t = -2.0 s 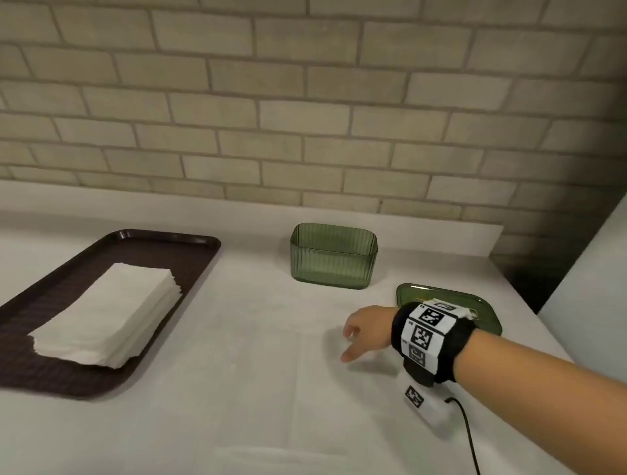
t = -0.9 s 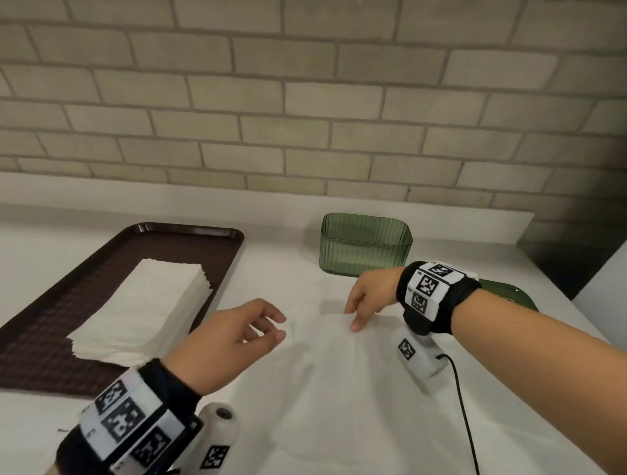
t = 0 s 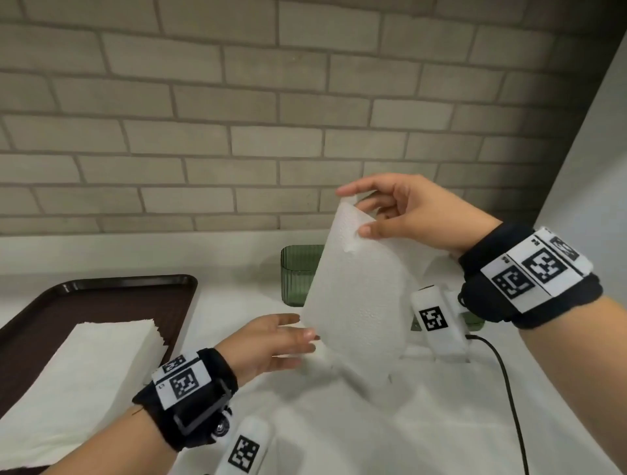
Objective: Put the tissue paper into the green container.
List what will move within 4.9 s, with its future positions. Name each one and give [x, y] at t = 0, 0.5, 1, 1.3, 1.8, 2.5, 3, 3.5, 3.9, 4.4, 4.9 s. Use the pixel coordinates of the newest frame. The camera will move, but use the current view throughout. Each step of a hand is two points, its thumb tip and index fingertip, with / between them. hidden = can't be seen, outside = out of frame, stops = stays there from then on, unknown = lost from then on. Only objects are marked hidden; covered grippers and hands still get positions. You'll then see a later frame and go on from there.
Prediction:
white tissue sheet: [362, 294] [344, 247] [333, 240] [326, 235] [321, 237] [323, 266] [318, 276] [318, 276] [318, 276] [318, 276] hidden
white tissue sheet: hidden hidden hidden hidden hidden hidden hidden [336, 361] [340, 325] [338, 253] [328, 252]
white tissue sheet: hidden hidden hidden hidden hidden hidden hidden hidden [293, 377] [292, 341] [282, 303]
left hand: [319, 334]/[303, 315] [292, 260]/[302, 253] [286, 226]/[298, 217] [280, 223]/[297, 220] [295, 235]/[301, 225] [302, 264]/[299, 252] [301, 287]/[299, 286] [294, 337]/[296, 334] [290, 351]/[287, 334] [294, 327]/[291, 327] [279, 274]/[282, 279]
right hand: [359, 236]/[337, 196] [374, 203]/[374, 164] [372, 235]/[367, 219] [369, 230]/[363, 221] [358, 241]/[351, 238] [355, 258]/[353, 262] [345, 332]/[335, 321] [343, 355]/[340, 343] [349, 301]/[345, 300] [356, 233]/[351, 232] [335, 229]/[332, 234]

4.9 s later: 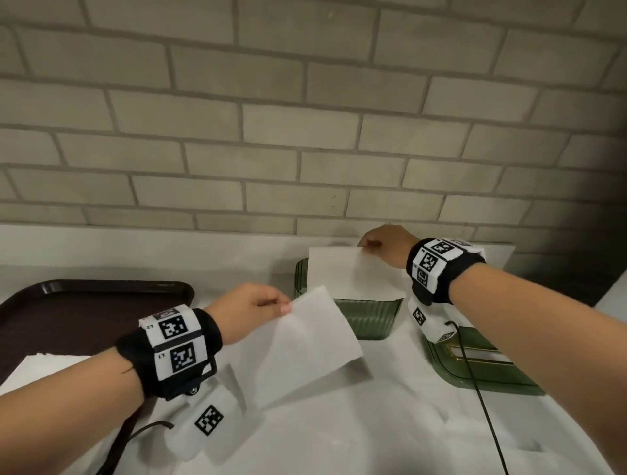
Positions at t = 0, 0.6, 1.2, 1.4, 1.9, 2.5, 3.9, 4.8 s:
white tissue sheet: [355, 273] [343, 294] hidden hidden hidden hidden hidden hidden
white tissue sheet: [292, 348] [307, 262] [352, 276] [350, 278] [339, 296] [344, 306] [344, 306] hidden
white tissue sheet: hidden hidden hidden hidden hidden [331, 398] [328, 262] [356, 288]
white tissue sheet: hidden hidden hidden hidden hidden hidden outside [418, 449]
left hand: [291, 306]/[293, 315] [300, 229]/[303, 230] [354, 247]/[345, 249] [339, 260]/[322, 249] [314, 315]/[303, 306] [328, 412]/[336, 356] [323, 231]/[321, 234] [356, 277]/[342, 266]
right hand: [366, 245]/[361, 248] [359, 276]/[357, 289] [380, 269]/[383, 253] [386, 275]/[390, 260] [371, 293]/[373, 274] [378, 274]/[367, 272] [361, 462]/[351, 440] [402, 410]/[403, 406]

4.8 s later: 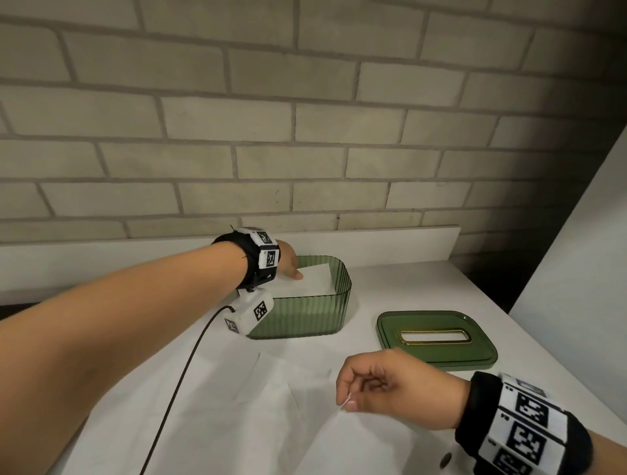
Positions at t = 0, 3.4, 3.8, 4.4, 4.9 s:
white tissue sheet: [304, 284] [308, 315] [276, 315] hidden hidden
white tissue sheet: [355, 446] [411, 279] [347, 279] [293, 305] [245, 378]
left hand: [302, 273]/[290, 263] [283, 312]/[272, 307] [261, 271]/[259, 278] [222, 420]/[220, 394] outside/[224, 455]
right hand: [341, 407]/[339, 403] [451, 281]/[443, 275] [381, 259]/[378, 247] [331, 277]/[328, 265] [301, 433]/[289, 414]

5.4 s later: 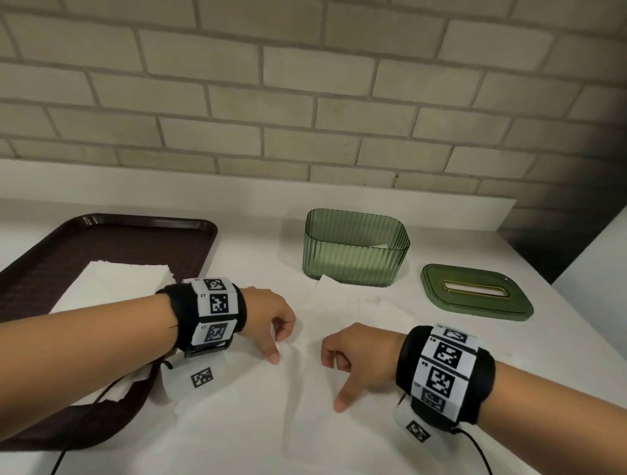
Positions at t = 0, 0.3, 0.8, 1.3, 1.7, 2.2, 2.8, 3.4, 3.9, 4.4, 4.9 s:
white tissue sheet: [333, 416] [355, 371] [398, 282] [370, 222] [357, 231] [354, 252] [354, 252] hidden hidden hidden hidden
white tissue sheet: [260, 372] [263, 337] [264, 322] [271, 326] [265, 272] [301, 192] [365, 196] [354, 229] [342, 244] stops
white tissue sheet: hidden hidden hidden hidden hidden hidden hidden [284, 338] [284, 338] [280, 332] [258, 307]
left hand: [281, 363]/[280, 339] [283, 318]/[283, 313] [262, 294]/[257, 298] [262, 301]/[257, 303] [245, 250]/[246, 264] [276, 183]/[278, 193] [319, 187]/[309, 178] [271, 330]/[278, 303] [278, 339]/[286, 303] [285, 312]/[275, 302] [262, 256]/[257, 258]
right hand: [331, 403]/[327, 370] [355, 345]/[380, 337] [406, 252]/[412, 254] [385, 237]/[389, 232] [364, 243]/[365, 239] [393, 228]/[396, 232] [387, 211]/[397, 204] [369, 240]/[378, 239] [352, 258]/[359, 252] [323, 379]/[324, 349] [310, 342]/[308, 308]

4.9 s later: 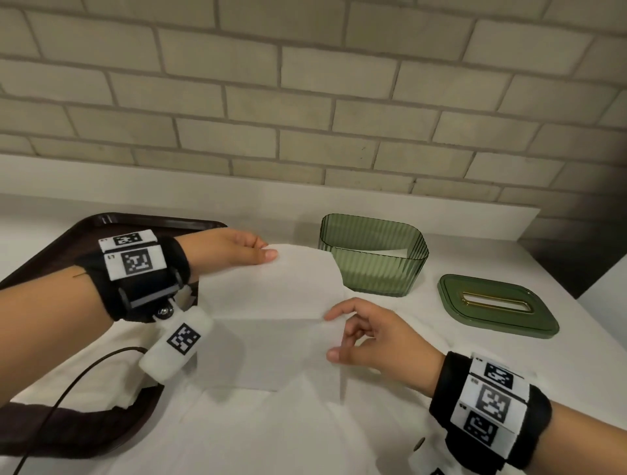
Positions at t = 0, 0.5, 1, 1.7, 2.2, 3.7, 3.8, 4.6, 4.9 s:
white tissue sheet: [272, 318] [291, 326] [371, 303] [362, 365] [364, 351] [373, 265] [372, 251] [373, 241] [373, 247]
left hand: [279, 265]/[272, 266] [285, 295]/[279, 305] [351, 325]/[352, 292] [357, 392]/[338, 354] [367, 386]/[351, 330] [329, 247]/[328, 246] [330, 227]/[329, 225] [310, 323]/[305, 310] [310, 362]/[306, 330]
right hand: [325, 356]/[324, 320] [367, 287]/[357, 274] [413, 230]/[408, 210] [389, 382]/[373, 318] [389, 339]/[375, 299] [413, 244]/[408, 239] [409, 238]/[403, 236] [395, 249]/[397, 242] [392, 257]/[406, 253]

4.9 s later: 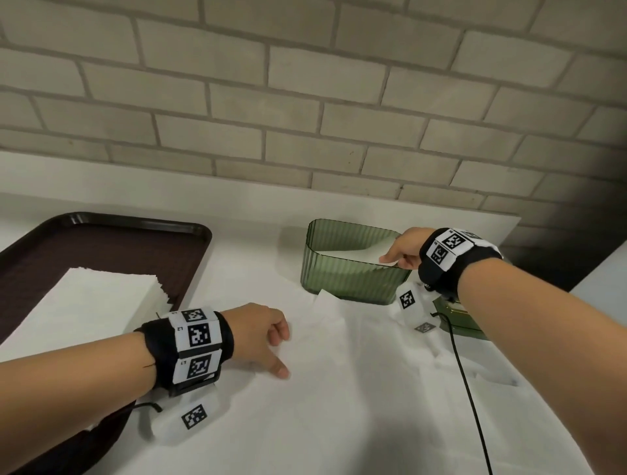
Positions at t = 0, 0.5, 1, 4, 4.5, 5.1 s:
white tissue sheet: [309, 367] [315, 357] [342, 266] [352, 260] [352, 269] [352, 269]
left hand: [293, 375]/[290, 340] [301, 361]/[286, 352] [301, 228]/[294, 233] [339, 263]/[330, 263] [345, 227]/[336, 240] [310, 279]/[301, 285]
right hand: [378, 264]/[393, 261] [377, 269]/[383, 261] [374, 204]/[376, 221] [367, 267]/[365, 268] [377, 243]/[388, 250] [399, 355]/[380, 331]

